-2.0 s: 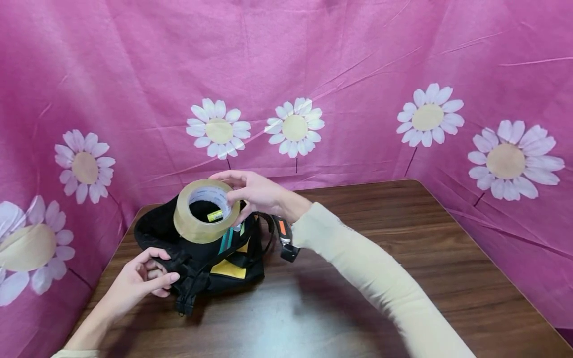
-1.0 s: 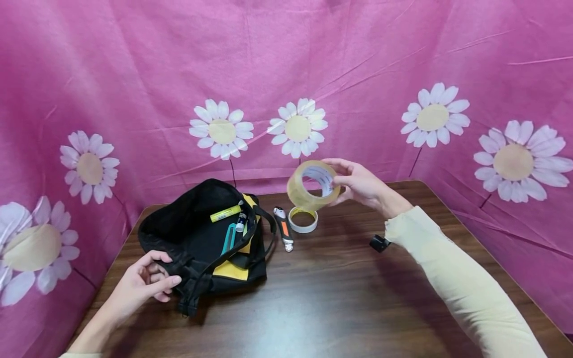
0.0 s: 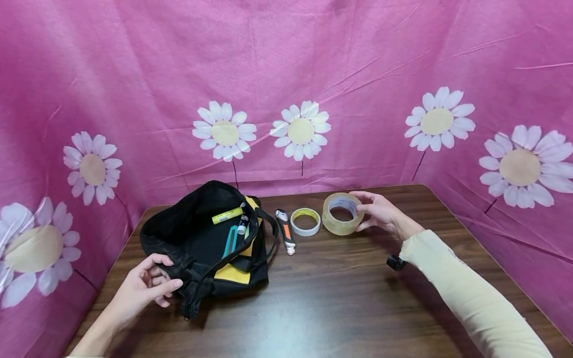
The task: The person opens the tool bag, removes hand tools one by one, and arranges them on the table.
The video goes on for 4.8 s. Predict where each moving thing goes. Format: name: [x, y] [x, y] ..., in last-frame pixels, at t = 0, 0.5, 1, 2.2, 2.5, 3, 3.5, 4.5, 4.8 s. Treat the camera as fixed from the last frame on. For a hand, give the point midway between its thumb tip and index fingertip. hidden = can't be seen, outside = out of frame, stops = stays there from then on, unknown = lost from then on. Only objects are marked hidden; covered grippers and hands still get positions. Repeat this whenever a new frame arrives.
right hand: [360, 203] [361, 204] [361, 205] [361, 199] [355, 190] [292, 193] [229, 202] [225, 231] [225, 235]

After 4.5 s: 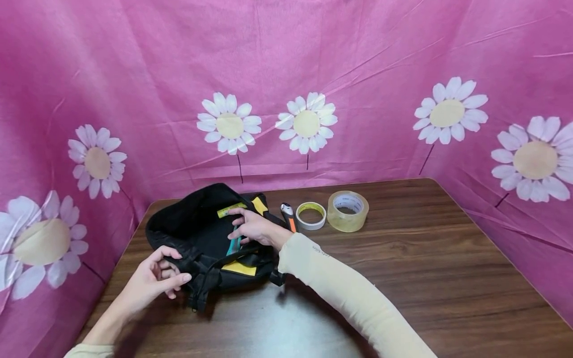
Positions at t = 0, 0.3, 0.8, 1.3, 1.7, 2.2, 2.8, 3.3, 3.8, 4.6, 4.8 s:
teal utility knife: [234, 244] [234, 244] [230, 240] [228, 240] [225, 244] [219, 245] [220, 243] [215, 243] [217, 244] [213, 220] [222, 212]
right hand: [231, 226] [231, 230] [228, 236] [232, 237] [225, 236] [219, 241] [225, 235] [221, 248] [227, 245] [218, 219] [226, 214]

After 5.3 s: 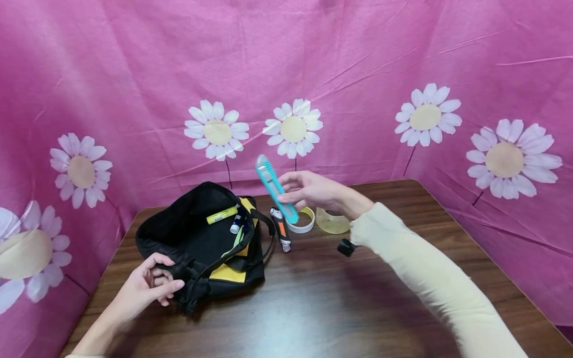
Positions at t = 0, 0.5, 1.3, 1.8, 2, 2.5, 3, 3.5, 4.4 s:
teal utility knife: [277, 190] [338, 183] [362, 202] [362, 212] stops
left hand: [176, 278] [179, 277] [189, 278] stops
right hand: [281, 195] [343, 186] [370, 205] [370, 213] [368, 215] [369, 215] [371, 208] [345, 185] [210, 210]

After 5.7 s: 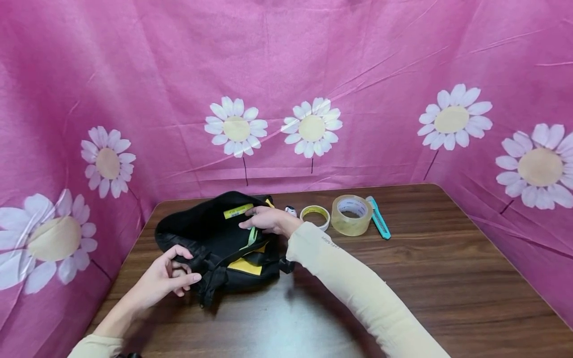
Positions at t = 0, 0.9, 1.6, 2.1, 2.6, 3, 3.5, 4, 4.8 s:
blue glue stick: hidden hidden [243, 230] [238, 230] [229, 224] [243, 204] [295, 182] [344, 179] [393, 202]
right hand: [245, 222] [246, 231] [244, 227] [241, 227] [232, 219] [247, 198] [301, 174] [353, 172] [402, 197]

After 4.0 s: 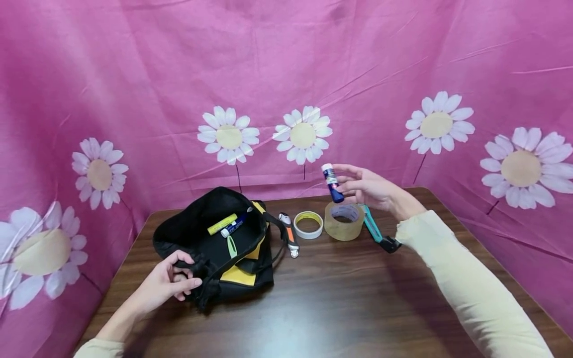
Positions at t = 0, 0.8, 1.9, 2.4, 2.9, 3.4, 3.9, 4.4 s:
blue glue stick: [333, 183] [381, 205] [378, 220] stops
right hand: [343, 177] [392, 200] [389, 214] [390, 213] [392, 212] [377, 194] [323, 180] [245, 206]

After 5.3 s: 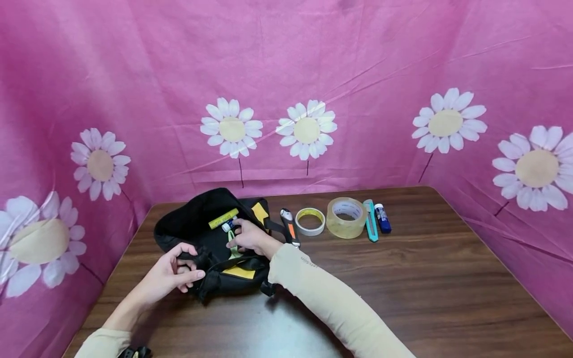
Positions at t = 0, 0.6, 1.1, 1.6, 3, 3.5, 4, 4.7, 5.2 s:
light green scissors: [233, 244] [233, 245] [231, 252] [229, 248] [226, 244] [228, 238] [237, 236] [288, 220] [323, 208]
right hand: [231, 235] [232, 242] [232, 240] [226, 240] [221, 234] [221, 225] [229, 219] [281, 201] [321, 187]

